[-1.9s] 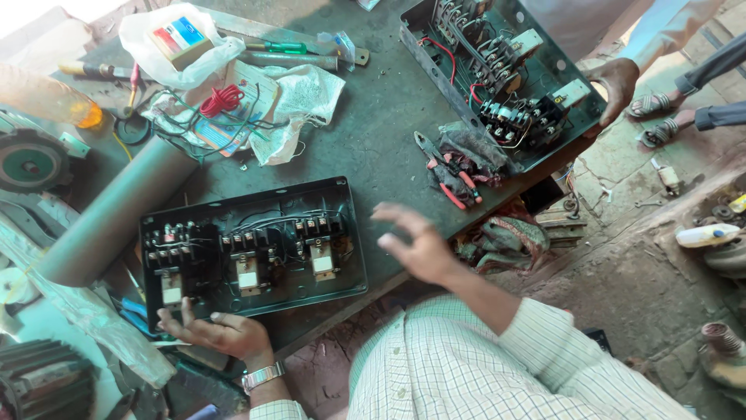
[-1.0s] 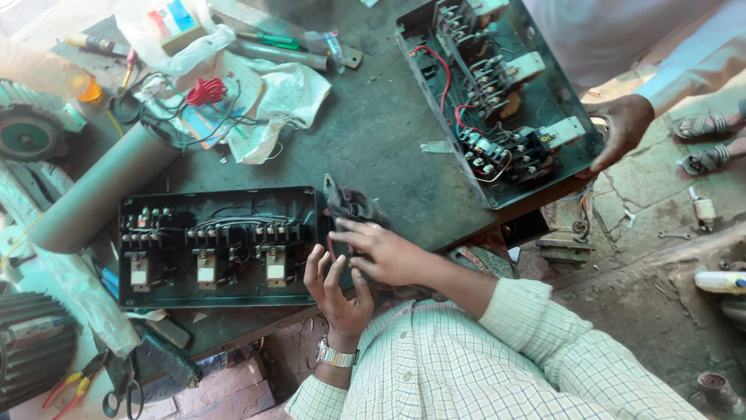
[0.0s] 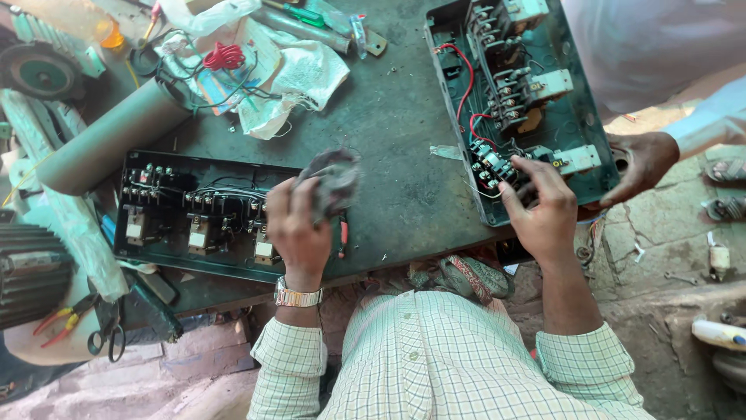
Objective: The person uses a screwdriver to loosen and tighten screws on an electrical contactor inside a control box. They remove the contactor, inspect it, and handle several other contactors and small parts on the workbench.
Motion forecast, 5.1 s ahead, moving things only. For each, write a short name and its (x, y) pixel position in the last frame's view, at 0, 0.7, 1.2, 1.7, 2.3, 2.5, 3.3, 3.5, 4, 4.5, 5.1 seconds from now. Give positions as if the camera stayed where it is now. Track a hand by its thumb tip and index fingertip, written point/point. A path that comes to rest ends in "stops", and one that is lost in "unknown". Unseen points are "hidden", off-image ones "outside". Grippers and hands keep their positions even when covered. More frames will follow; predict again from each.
dark grey rag: (332, 183) (348, 196) (350, 197) (354, 205) (371, 226) (370, 237) (314, 246) (202, 264) (286, 119) (314, 115) (314, 115)
red-handled pliers: (343, 231) (343, 231) (343, 231) (351, 224) (358, 218) (356, 218) (353, 227) stops
small black relay block: (492, 167) (469, 160) (371, 135) (387, 122) stops
left hand: (313, 210)/(312, 178) (349, 231)/(346, 207) (348, 237)/(347, 208) (340, 241)/(355, 199) (356, 245)/(359, 219) (354, 256)/(359, 239) (283, 257)/(270, 261) (195, 275)/(161, 280) (281, 158)/(265, 114) (415, 279)/(416, 264) (419, 296)/(409, 285)
right hand: (504, 185)/(516, 159) (506, 160)/(502, 149) (387, 137)/(390, 124) (407, 178)/(402, 159) (460, 275)/(466, 259) (439, 283)/(456, 270) (450, 273)/(458, 259) (452, 273)/(461, 258) (459, 272)/(466, 257) (480, 262)/(485, 250) (448, 295)/(461, 268)

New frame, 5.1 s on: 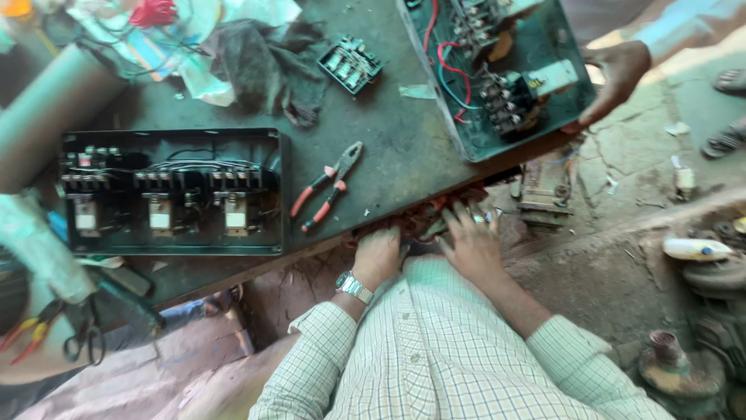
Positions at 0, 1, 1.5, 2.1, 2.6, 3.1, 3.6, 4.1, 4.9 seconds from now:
contact carrier with metal bracket: (547, 79) (547, 79) (547, 79) (547, 79) (547, 79) (561, 59) (538, 64) (412, 115) (387, 110)
left hand: (408, 245)/(396, 237) (396, 231)/(398, 236) (453, 240)/(444, 226) (458, 218)/(438, 205) (433, 221)/(418, 207) (434, 218)/(416, 203) (426, 208)/(416, 199) (422, 211)/(415, 198) (421, 212)/(412, 200)
right hand: (438, 239)/(447, 209) (447, 219)/(453, 215) (456, 242)/(442, 221) (497, 223)/(470, 206) (546, 82)/(578, 30) (556, 58)/(573, 29) (559, 38)/(551, 15) (421, 108)/(419, 77) (481, 5)/outside

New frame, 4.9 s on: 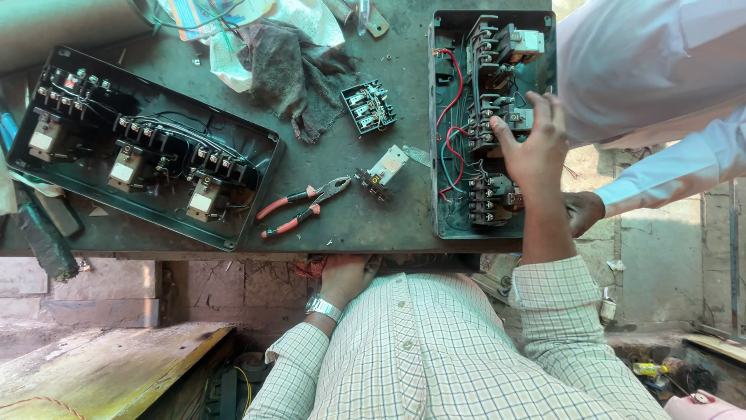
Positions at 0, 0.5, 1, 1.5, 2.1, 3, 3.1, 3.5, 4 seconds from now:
contact carrier with metal bracket: (519, 120) (566, 118) (549, 138) (515, 161) (411, 216) (374, 143) stops
contact carrier with metal bracket: (522, 42) (522, 42) (522, 42) (522, 42) (522, 42) (522, 42) (522, 42) (525, 35) (535, 60)
right hand: (494, 120)/(531, 96) (590, 114)/(591, 98) (585, 125)/(571, 109) (538, 142)/(527, 123) (398, 227)/(396, 205) (508, 87)/(517, 66) (532, 56)/(547, 30) (511, 43)/(530, 15) (559, 53)/(556, 33)

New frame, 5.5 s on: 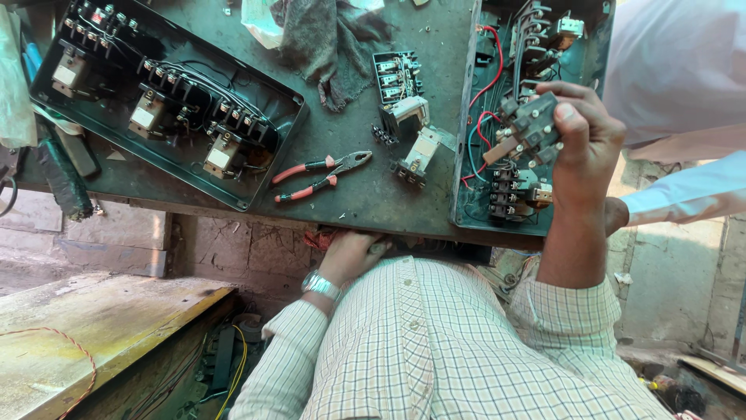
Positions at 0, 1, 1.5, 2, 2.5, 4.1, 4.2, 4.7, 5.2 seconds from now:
dark grey rag: (329, 44) (321, 15) outside outside stops
small black relay block: (397, 77) (397, 77) (397, 77) (397, 75) (331, 53) stops
contact carrier with metal bracket: (530, 126) (554, 211) (558, 212) (543, 205) (462, 84) (387, 119) stops
left hand: (388, 247)/(385, 237) (370, 51)/(340, 9) outside (398, 74)/(379, 53) (322, 57)/(297, 46) (388, 138)/(387, 79) (381, 140)/(378, 75) (346, 174)/(332, 151) (447, 385)/(444, 377)
right hand: (566, 110)/(540, 100) (607, 205)/(579, 196) (614, 206)/(583, 200) (594, 196)/(570, 181) (482, 76)/(483, 55) (443, 162)/(446, 133) (423, 180)/(431, 138) (410, 174)/(421, 143) (407, 151)/(412, 123)

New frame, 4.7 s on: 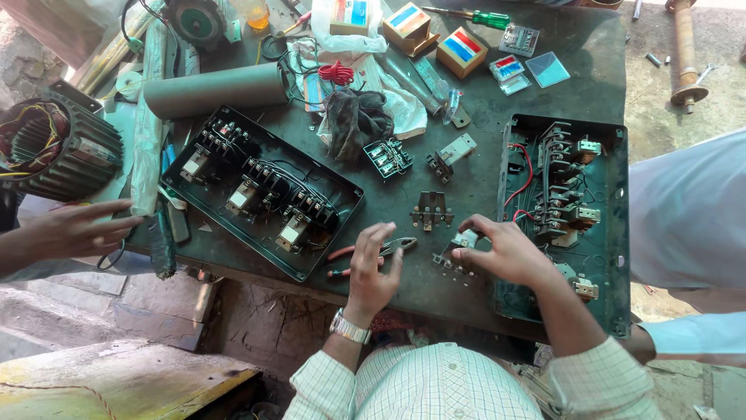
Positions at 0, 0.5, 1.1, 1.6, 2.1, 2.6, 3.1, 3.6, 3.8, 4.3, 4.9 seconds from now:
contact carrier with metal bracket: (459, 253) (460, 240) (467, 240) stops
contact carrier with metal bracket: (451, 157) (451, 157) (442, 157) (444, 176) (459, 175) stops
left hand: (402, 249)/(395, 228) outside outside (402, 338)/(370, 356) (414, 329)/(383, 344) (479, 312)/(459, 313) (530, 290)/(516, 290) (520, 286)/(510, 289) (516, 286)/(507, 288) (512, 281)/(508, 283) (508, 276)/(503, 275)
right hand: (455, 255)/(465, 230) (453, 234)/(457, 213) (432, 162)/(438, 138) (446, 162)/(438, 163) (465, 156)/(455, 147) (654, 210)/(639, 187) (630, 267)/(632, 265) (652, 260)/(650, 249) (652, 257)/(653, 246) (657, 266)/(676, 239) (662, 245)/(674, 232)

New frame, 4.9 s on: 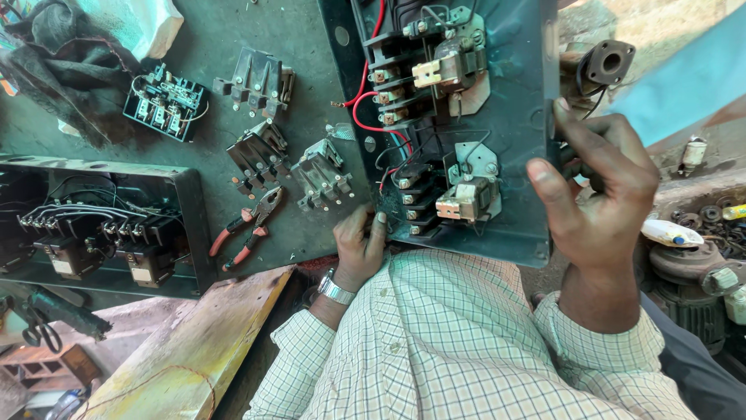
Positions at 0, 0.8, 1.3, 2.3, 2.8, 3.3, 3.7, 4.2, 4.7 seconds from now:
left hand: (381, 214)/(378, 210) (377, 211)/(375, 206) (378, 215)/(375, 212) (370, 217)/(365, 224) (378, 207)/(372, 214) (379, 203)/(374, 202) (380, 208)/(376, 205) (375, 195)/(371, 194) (374, 185)/(369, 185)
right hand: (532, 164)/(562, 104) (517, 148)/(547, 84) (517, 152)/(543, 89) (507, 167)/(537, 99) (538, 123)/(562, 59) (543, 116)/(561, 63) (546, 125)/(564, 72) (536, 148)/(556, 87) (540, 161)/(558, 105)

